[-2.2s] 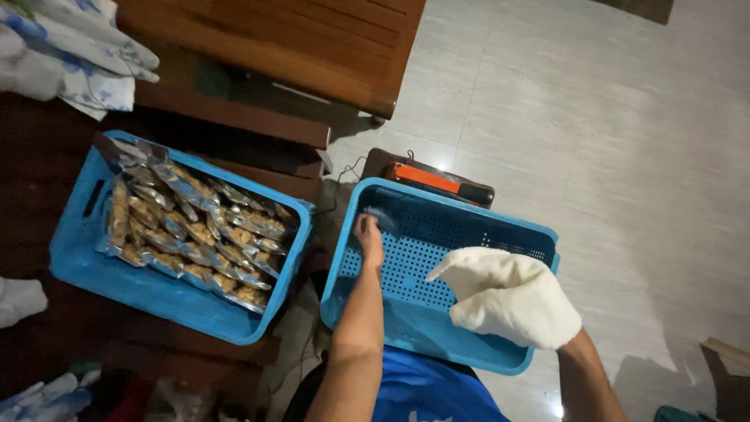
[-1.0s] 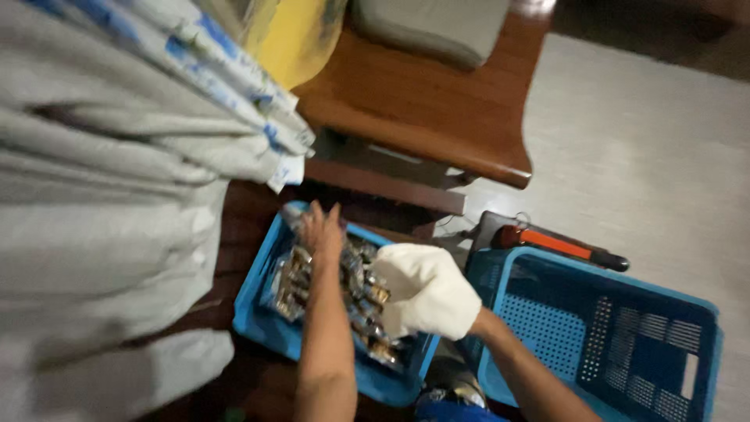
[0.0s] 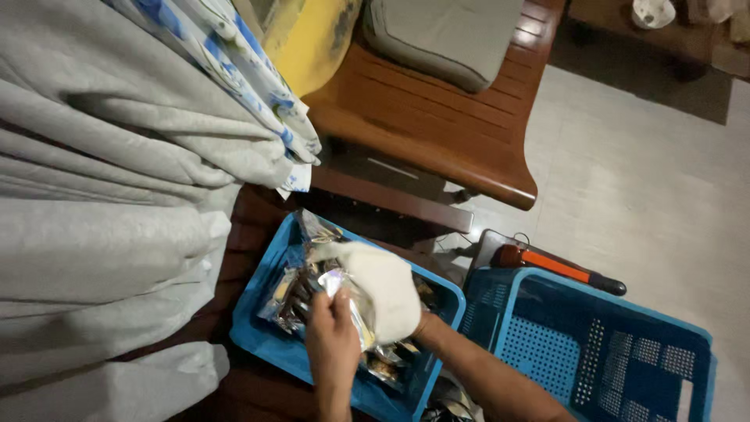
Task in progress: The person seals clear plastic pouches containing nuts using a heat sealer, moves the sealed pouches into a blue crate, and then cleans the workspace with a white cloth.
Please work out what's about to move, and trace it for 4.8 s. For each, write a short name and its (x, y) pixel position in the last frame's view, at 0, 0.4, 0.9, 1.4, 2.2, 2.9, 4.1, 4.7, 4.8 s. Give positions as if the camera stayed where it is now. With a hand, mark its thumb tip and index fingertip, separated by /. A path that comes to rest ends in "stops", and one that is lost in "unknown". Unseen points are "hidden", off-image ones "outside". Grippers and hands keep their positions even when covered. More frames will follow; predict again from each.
white cloth: (382, 287) (395, 287) (415, 343) (430, 329) (456, 316) (438, 317) (685, 395) (665, 361) (650, 351)
clear foil pouch of nuts: (349, 305) (363, 322) (394, 341) (443, 420) (458, 335) (434, 330) (556, 315) (548, 294) (545, 297)
left hand: (341, 291)/(342, 304) (342, 297)/(344, 311) (376, 316)/(358, 281) (397, 345)/(374, 307) (389, 303)/(386, 292) (386, 310)/(392, 312) (496, 301)/(500, 310) (494, 291)/(492, 295) (488, 290)/(484, 294)
right hand: (343, 307)/(342, 257) (353, 318)/(356, 270) (387, 375)/(373, 335) (397, 339)/(392, 322) (432, 313)/(426, 292) (418, 308)/(413, 286) (673, 407)/(651, 382) (662, 382)/(645, 358) (643, 370)/(628, 346)

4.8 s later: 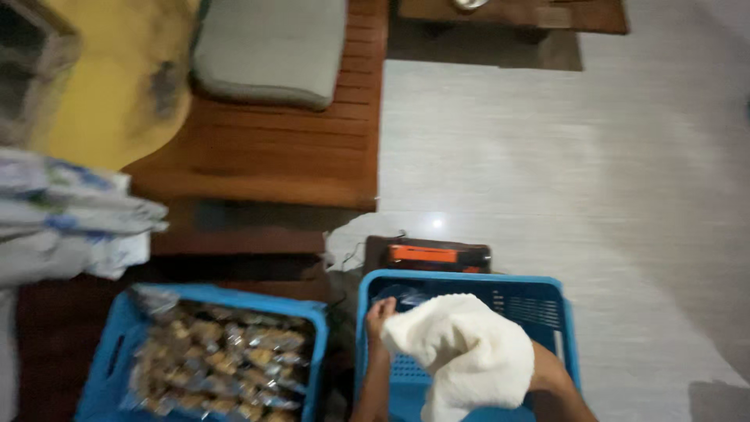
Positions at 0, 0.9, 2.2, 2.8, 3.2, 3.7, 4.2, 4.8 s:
white cloth: (465, 352) (234, 368) (225, 372) (262, 379) outside (255, 374) (295, 359) (265, 369)
clear foil pouch of nuts: hidden (214, 344) (220, 371) (227, 417) (215, 408) (215, 375) (228, 371) (233, 367)
left hand: (396, 297)/(397, 301) (208, 348)/(209, 345) (230, 372)/(236, 372) (195, 402)/(208, 415) (187, 415)/(217, 375) (229, 396)/(209, 366) (235, 386)/(231, 363) (235, 367)/(235, 357)
right hand: (457, 376)/(449, 351) (217, 400)/(205, 383) (197, 402)/(184, 365) (207, 409)/(207, 364) outside (227, 387)/(217, 358) (268, 361)/(257, 349) (236, 388)/(246, 372)

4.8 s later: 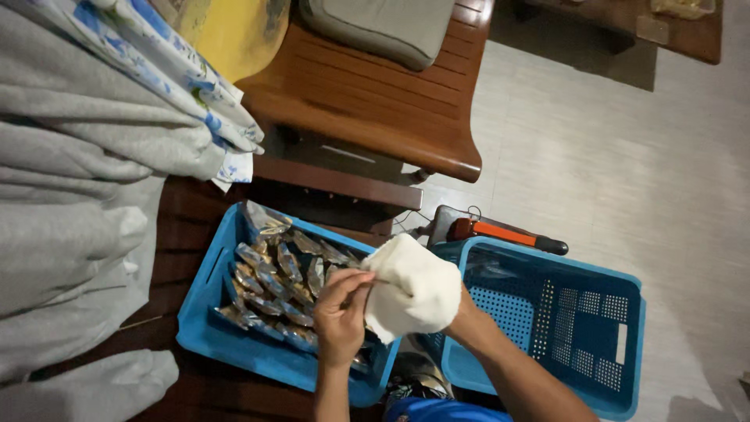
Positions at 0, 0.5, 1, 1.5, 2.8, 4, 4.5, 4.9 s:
white cloth: (412, 288) (435, 293) (443, 294) (424, 301) (611, 314) (424, 285) (377, 259) (388, 271)
clear foil pouch of nuts: (374, 282) (381, 280) (388, 277) (381, 288) (488, 284) (513, 282) stops
clear foil pouch of nuts: (266, 222) (266, 222) (266, 222) (266, 222) (266, 222) (266, 222) (259, 254) (285, 255)
left hand: (368, 285)/(371, 276) (389, 287)/(385, 281) (397, 283)/(394, 281) (381, 295)/(383, 302) (479, 287)/(481, 287) (279, 246)/(274, 220) (270, 251)/(272, 252) (291, 299)/(292, 292)
right hand: (384, 300)/(391, 288) (404, 308)/(402, 294) (409, 304)/(398, 288) (399, 300)/(395, 290) (592, 319)/(578, 301) (404, 323)/(365, 268) (361, 295)/(322, 259) (374, 294)/(353, 261)

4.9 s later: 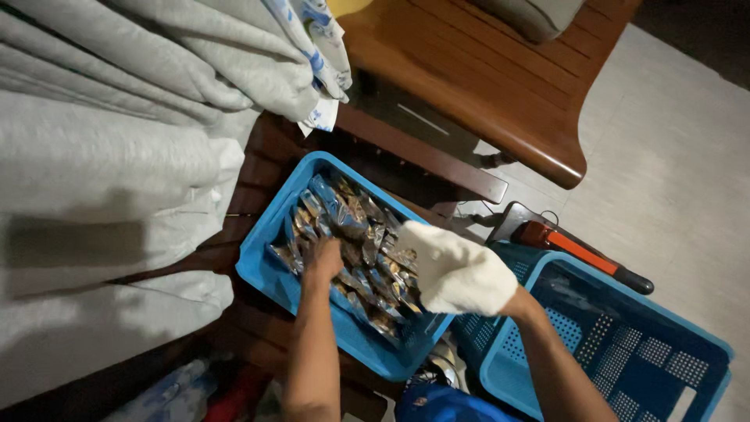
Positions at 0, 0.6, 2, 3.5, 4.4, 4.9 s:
white cloth: (459, 272) (457, 284) (453, 349) (518, 342) (505, 346) (555, 359)
clear foil pouch of nuts: (340, 211) (353, 234) (400, 316) (455, 310) (453, 320) (520, 332)
left hand: (335, 256)/(337, 249) (362, 242)/(352, 232) (414, 340)/(392, 272) (457, 326)/(447, 314) (446, 323)/(454, 303) (524, 340)/(519, 340)
right hand: (439, 291)/(422, 248) (431, 306)/(414, 250) (410, 357)/(406, 293) (495, 336)/(477, 315) (478, 337)/(468, 320) (535, 348)/(532, 331)

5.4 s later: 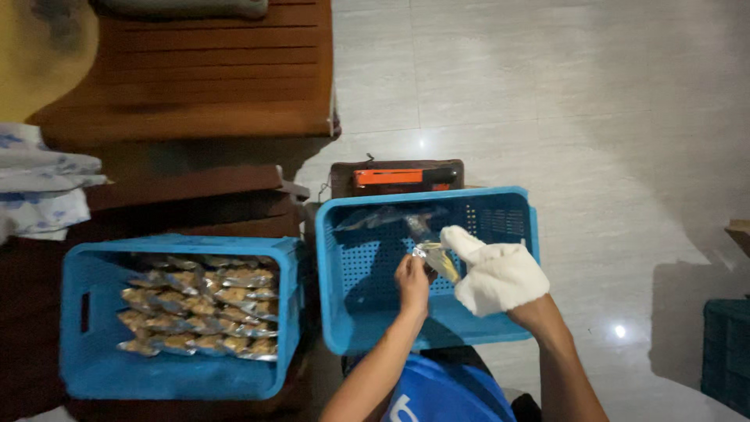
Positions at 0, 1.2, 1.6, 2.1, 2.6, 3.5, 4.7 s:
white cloth: (498, 275) (450, 306) (324, 328) (218, 366) (218, 327) (224, 322) (244, 332)
clear foil pouch of nuts: (436, 259) (453, 220) stops
clear foil pouch of nuts: hidden hidden (281, 316) (253, 321) (204, 373) (199, 336) (192, 333)
left hand: (418, 253)/(428, 258) (317, 281)/(319, 273) (290, 304)/(290, 302) (262, 328)/(263, 330) (197, 365)/(210, 366) (236, 357)/(202, 328) (193, 333)/(183, 333)
right hand: (476, 282)/(471, 280) (428, 342)/(398, 289) (309, 361)/(291, 321) (204, 421)/(160, 369) (207, 376)/(187, 321) (214, 351)/(202, 327) (225, 359)/(221, 331)

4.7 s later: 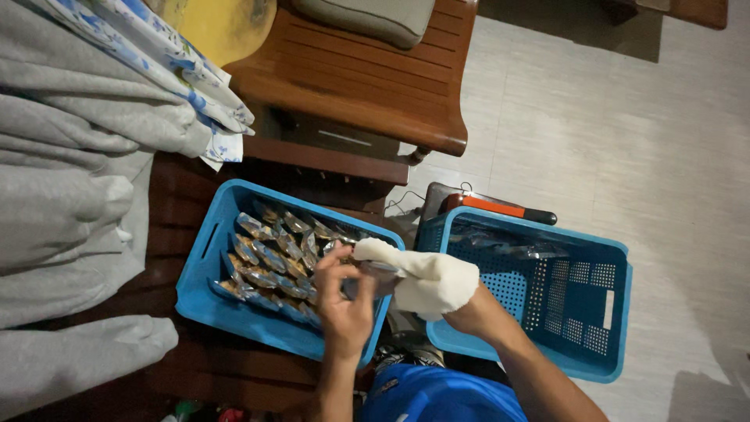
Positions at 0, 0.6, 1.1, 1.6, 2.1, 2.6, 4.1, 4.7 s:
white cloth: (429, 279) (431, 279) (431, 282) (430, 274) (597, 298) (703, 330) (456, 267) (411, 253)
clear foil pouch of nuts: (377, 271) (383, 265) (397, 272) (397, 268) (502, 285) (536, 267) (580, 259) (580, 259)
clear foil pouch of nuts: hidden hidden hidden hidden hidden hidden (354, 290) (375, 279)
left hand: (374, 272)/(367, 270) (396, 273)/(391, 260) (395, 277)/(397, 275) (398, 280)/(400, 277) (481, 277)/(483, 283) (524, 266)/(526, 268) (367, 281)/(363, 280) (388, 297)/(387, 298)
right hand: (409, 299)/(403, 275) (410, 292)/(404, 274) (409, 293)/(402, 280) (411, 290)/(404, 275) (586, 306)/(585, 314) (703, 325)/(700, 328) (436, 294)/(430, 283) (386, 269)/(388, 241)

